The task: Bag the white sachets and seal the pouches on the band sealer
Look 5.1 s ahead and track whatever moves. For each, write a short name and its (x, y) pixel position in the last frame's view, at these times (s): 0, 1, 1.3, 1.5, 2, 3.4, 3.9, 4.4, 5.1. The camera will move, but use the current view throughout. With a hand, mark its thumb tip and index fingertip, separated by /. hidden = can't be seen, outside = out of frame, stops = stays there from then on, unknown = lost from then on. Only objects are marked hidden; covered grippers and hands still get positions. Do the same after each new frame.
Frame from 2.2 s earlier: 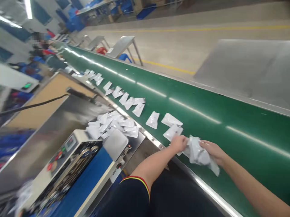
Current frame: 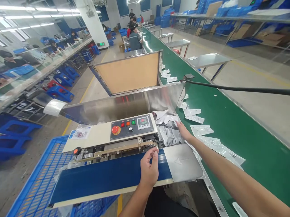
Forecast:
left hand: (157, 152)/(158, 149) outside/(255, 204) (263, 214)/(255, 205) outside outside outside outside outside/(253, 216) outside
right hand: (178, 121)/(176, 120) outside outside outside outside outside unknown

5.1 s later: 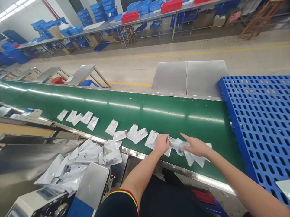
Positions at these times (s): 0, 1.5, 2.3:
bunch of white pouches: (188, 151) (218, 161) outside
left hand: (168, 140)/(170, 135) (190, 143)/(191, 139) (259, 133)/(252, 134)
right hand: (183, 146)/(180, 138) (216, 153)/(214, 152) outside

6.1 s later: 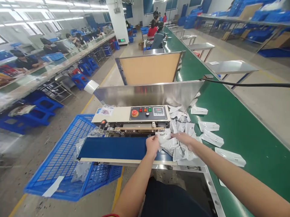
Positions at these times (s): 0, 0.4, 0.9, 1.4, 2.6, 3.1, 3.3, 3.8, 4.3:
bunch of white pouches: (181, 149) (181, 158) (189, 159) (181, 148) (189, 151) hidden hidden hidden hidden
white pouch: (164, 139) (146, 141) (146, 141) (146, 141) hidden hidden hidden hidden hidden
white pouch: hidden hidden (174, 142) (163, 138) (92, 139) (92, 139) (92, 139) hidden hidden
white pouch: hidden hidden hidden hidden (170, 140) (141, 140) stops
white pouch: hidden hidden hidden hidden hidden (168, 150) (171, 148) (168, 139) (145, 137)
left hand: (159, 133)/(160, 138) (170, 151)/(170, 145) (170, 138)/(172, 148) (161, 131)/(160, 141) (166, 132)/(166, 136) (170, 148)/(170, 148) (166, 142)/(170, 148) (163, 133)/(163, 138) (137, 136)/(135, 134)
right hand: (169, 134)/(172, 137) (169, 136)/(169, 141) (179, 140)/(184, 145) (168, 134)/(175, 138) (174, 134)/(179, 137) (171, 134)/(169, 133) (176, 139)/(174, 139) (171, 131)/(175, 135) (195, 168)/(193, 173)

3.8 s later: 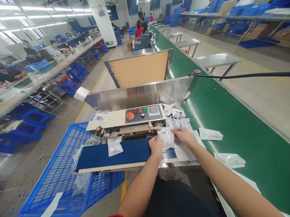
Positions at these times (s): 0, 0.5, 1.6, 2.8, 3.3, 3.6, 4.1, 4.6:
white pouch: (166, 138) (144, 139) hidden hidden hidden hidden hidden hidden
bunch of white pouches: hidden hidden outside (279, 216) (220, 183) (188, 165) (192, 156) (203, 155)
white pouch: hidden hidden (245, 152) (243, 179) (212, 152) (171, 148) (179, 145) (186, 143)
left hand: (160, 133)/(162, 137) (135, 139)/(133, 137) (244, 173)/(231, 168) (238, 173)/(237, 173) (210, 151)/(208, 150) (167, 147)/(170, 147) (173, 141)/(176, 145) (183, 140)/(183, 143)
right hand: (168, 129)/(172, 133) (195, 163)/(194, 168) outside outside/(284, 209) unknown

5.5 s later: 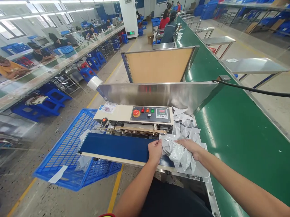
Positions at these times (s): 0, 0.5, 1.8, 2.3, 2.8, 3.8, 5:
bunch of white pouches: hidden hidden (189, 166) (186, 162) (182, 159) (188, 158) hidden
white pouch: (168, 143) (144, 142) (144, 142) hidden hidden hidden hidden
white pouch: hidden hidden (173, 148) (172, 145) (150, 142) (150, 142) hidden
white pouch: hidden hidden hidden hidden hidden (172, 144) (117, 138)
left hand: (163, 138)/(164, 143) (159, 148)/(158, 142) (168, 145)/(172, 148) (167, 137)/(168, 143) (173, 153)/(169, 145) (168, 137)/(167, 140) (169, 139)/(170, 146)

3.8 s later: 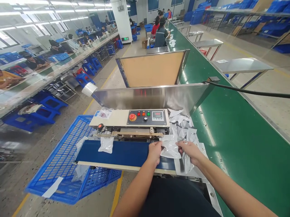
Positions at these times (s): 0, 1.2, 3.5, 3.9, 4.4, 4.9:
white pouch: (169, 146) (114, 144) hidden hidden hidden hidden
white pouch: hidden (174, 149) (89, 141) hidden hidden hidden
white pouch: hidden hidden (173, 182) (190, 185) (175, 151) (152, 147)
left hand: (165, 139)/(164, 143) (166, 142)/(168, 149) (163, 187)/(166, 183) (183, 183)/(185, 172) (169, 142)/(168, 151) (141, 146)/(140, 145)
right hand: (175, 143)/(179, 147) (177, 144)/(181, 148) (181, 185)/(184, 191) (199, 189)/(205, 201) (179, 144)/(182, 151) (193, 132)/(196, 133)

